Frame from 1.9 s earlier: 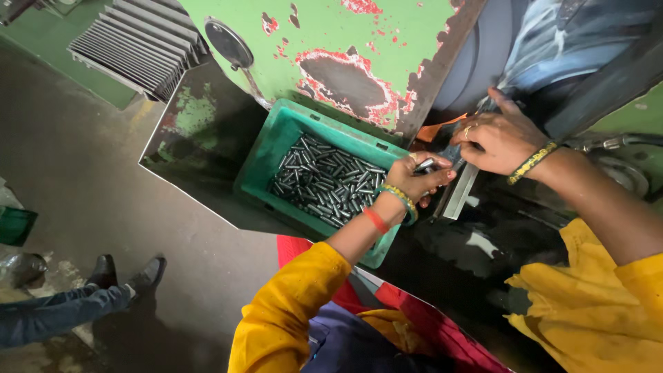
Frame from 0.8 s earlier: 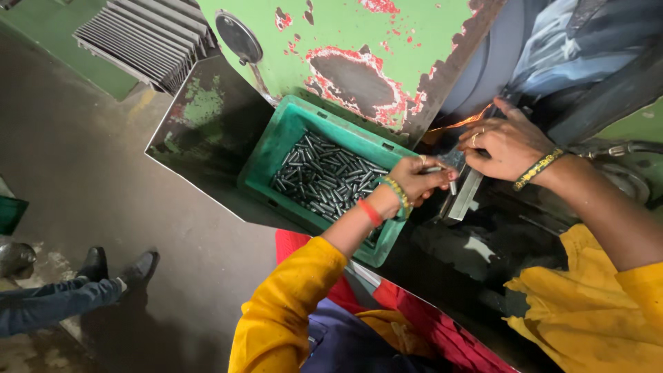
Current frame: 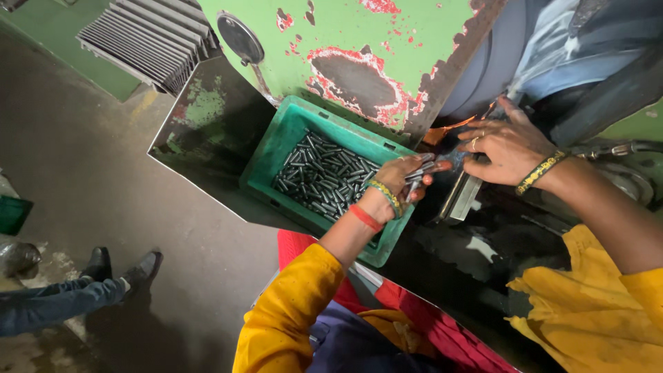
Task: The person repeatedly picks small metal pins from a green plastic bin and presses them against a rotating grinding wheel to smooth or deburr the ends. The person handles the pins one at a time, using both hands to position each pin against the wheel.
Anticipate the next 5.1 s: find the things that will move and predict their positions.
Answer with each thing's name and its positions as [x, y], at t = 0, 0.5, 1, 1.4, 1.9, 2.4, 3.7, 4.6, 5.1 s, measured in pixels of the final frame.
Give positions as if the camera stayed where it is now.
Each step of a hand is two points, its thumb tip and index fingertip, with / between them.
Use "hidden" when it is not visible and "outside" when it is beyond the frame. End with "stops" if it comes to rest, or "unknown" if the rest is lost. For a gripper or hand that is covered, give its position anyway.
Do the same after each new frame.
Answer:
handful of small metal pins: [418, 174] [434, 177] [406, 167] [399, 176] [434, 176] [379, 171] [433, 174] [429, 185] [437, 186]
left hand: [419, 156]/[438, 157] [460, 180]/[456, 173] [405, 156]/[425, 144] [392, 174]/[404, 164] [452, 181]/[455, 174] [375, 148]/[384, 150] [453, 178]/[455, 172] [429, 181]/[434, 173] [443, 153]/[458, 161]
right hand: [467, 167]/[466, 151] [468, 159]/[467, 148] [465, 171]/[459, 152] [466, 167]/[465, 153] [463, 161]/[458, 150] [463, 174]/[463, 156] [465, 161]/[457, 147] [465, 169]/[463, 157] [463, 181]/[458, 161]

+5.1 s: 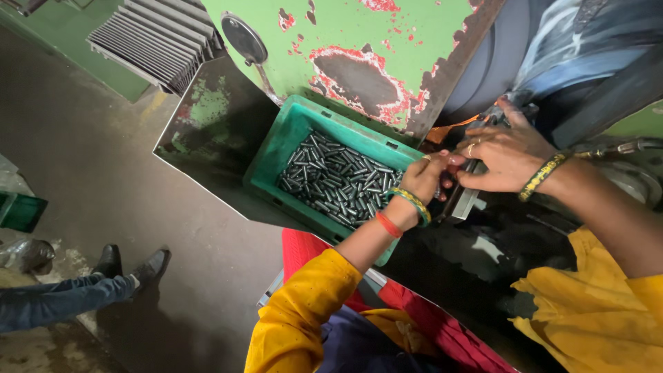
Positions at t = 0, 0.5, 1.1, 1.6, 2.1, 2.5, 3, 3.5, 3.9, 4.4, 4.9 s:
handful of small metal pins: [440, 186] [390, 178] [446, 173] [434, 171] [462, 184] hidden hidden hidden hidden hidden hidden
left hand: [445, 153]/[461, 161] [390, 185]/[395, 168] [449, 171]/[458, 169] [427, 181]/[432, 160] [456, 197]/[458, 183] [451, 155]/[456, 138] [368, 240]/[348, 187] [341, 227]/[335, 184] [337, 214]/[338, 194] [343, 156]/[350, 142] [346, 167]/[349, 152]
right hand: [465, 181]/[461, 161] [468, 170]/[464, 152] [461, 165]/[458, 148] [468, 172]/[463, 155] [472, 165]/[466, 156] [473, 187]/[464, 164] [477, 183]/[470, 166] [460, 166]/[452, 157] [458, 168]/[452, 155] [460, 163]/[456, 151] [468, 173]/[460, 157]

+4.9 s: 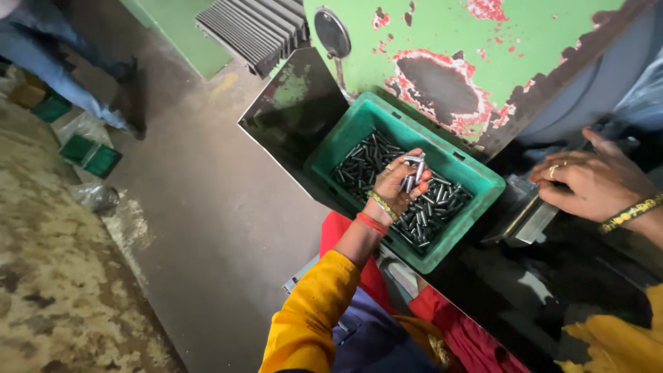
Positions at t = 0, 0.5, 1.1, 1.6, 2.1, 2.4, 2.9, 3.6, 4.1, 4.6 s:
handful of small metal pins: [413, 172] [400, 162] [411, 175] [484, 207] [501, 201] [474, 187] [434, 201] [496, 209] [497, 210] [444, 203]
left hand: [412, 168]/[417, 154] [390, 146]/[406, 145] [410, 164]/[411, 154] [497, 194]/[507, 191] [525, 195]/[527, 195] [477, 162]/[495, 172] [439, 175]/[451, 172] [519, 200]/[523, 197] [515, 190]/[522, 192] [443, 186]/[456, 187]
right hand: [545, 194]/[538, 178] [540, 193]/[537, 180] [544, 193]/[536, 179] [542, 192]/[538, 181] [534, 199]/[528, 176] [537, 202]/[533, 186] [544, 195]/[541, 185] [548, 185]/[540, 176] [536, 204]/[534, 186] [543, 197]/[541, 187]

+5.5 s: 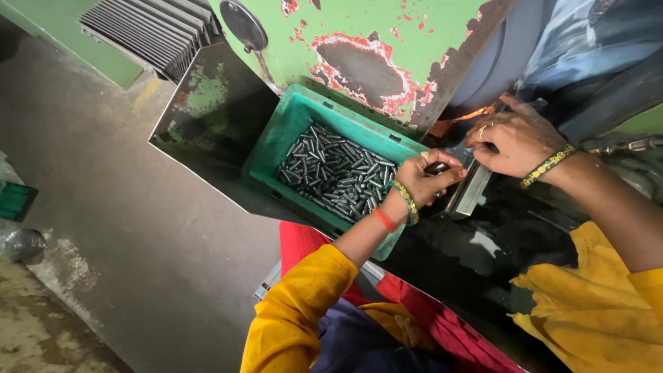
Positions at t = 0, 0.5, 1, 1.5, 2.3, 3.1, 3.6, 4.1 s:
handful of small metal pins: [437, 169] [443, 175] [386, 172] [405, 162] [436, 175] [381, 181] [426, 177] [429, 178]
left hand: [461, 174]/[458, 170] [456, 161]/[462, 157] [381, 152]/[389, 157] [410, 143]/[423, 135] [441, 169]/[450, 160] [384, 159]/[393, 162] [439, 177]/[445, 168] [430, 162]/[440, 154]
right hand: [479, 153]/[474, 147] [469, 169]/[460, 146] [482, 152]/[477, 139] [471, 136]/[463, 126] [476, 152]/[470, 146] [472, 162]/[470, 150] [472, 154]/[468, 146] [467, 171]/[465, 153]

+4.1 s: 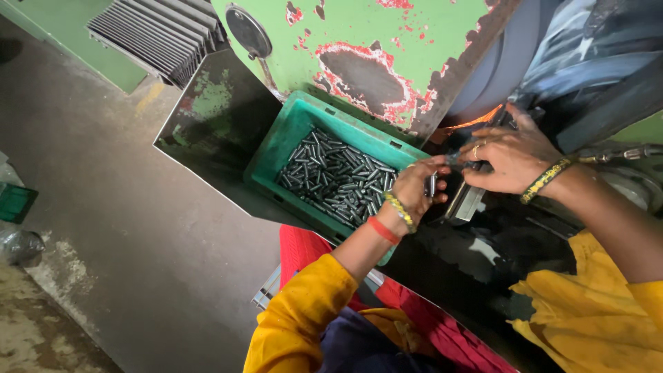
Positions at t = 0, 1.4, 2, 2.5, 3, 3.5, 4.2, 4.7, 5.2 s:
handful of small metal pins: [431, 184] [426, 174] [434, 174] [451, 168] [449, 188] [456, 176] [464, 185] hidden hidden
left hand: [432, 168]/[442, 160] [432, 177]/[435, 156] [446, 178]/[452, 168] [446, 173]/[461, 157] [457, 193]/[456, 184] [448, 185]/[470, 163] [457, 193]/[455, 184] [438, 141]/[457, 155] [378, 229]/[358, 182]
right hand: [469, 178]/[467, 160] [473, 168]/[471, 155] [476, 160]/[474, 154] [470, 177]/[469, 159] [474, 167]/[470, 159] [471, 181]/[469, 162] [477, 165]/[475, 160] [472, 183]/[467, 159] [485, 173]/[482, 157]

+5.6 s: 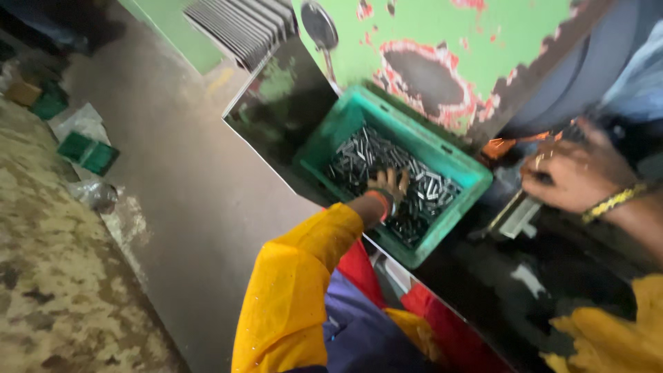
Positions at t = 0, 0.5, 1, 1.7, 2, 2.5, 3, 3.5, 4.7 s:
handful of small metal pins: hidden hidden [418, 167] [494, 176] [503, 165] [474, 179] [471, 185] [503, 188] [486, 181]
left hand: [397, 213]/[404, 169] [408, 182]/[410, 176] [422, 147]/[430, 149] [514, 191]/[516, 180] [529, 177]/[520, 163] [482, 168]/[493, 162] [476, 175]/[483, 170] [506, 171]/[517, 174] [484, 181]/[493, 170]
right hand: [529, 186]/[533, 177] [534, 174]/[536, 164] [531, 173]/[529, 162] [537, 172]/[536, 164] [526, 182]/[524, 157] [532, 178]/[531, 164] [534, 174]/[532, 163] [522, 188]/[522, 160] [534, 174]/[531, 166]

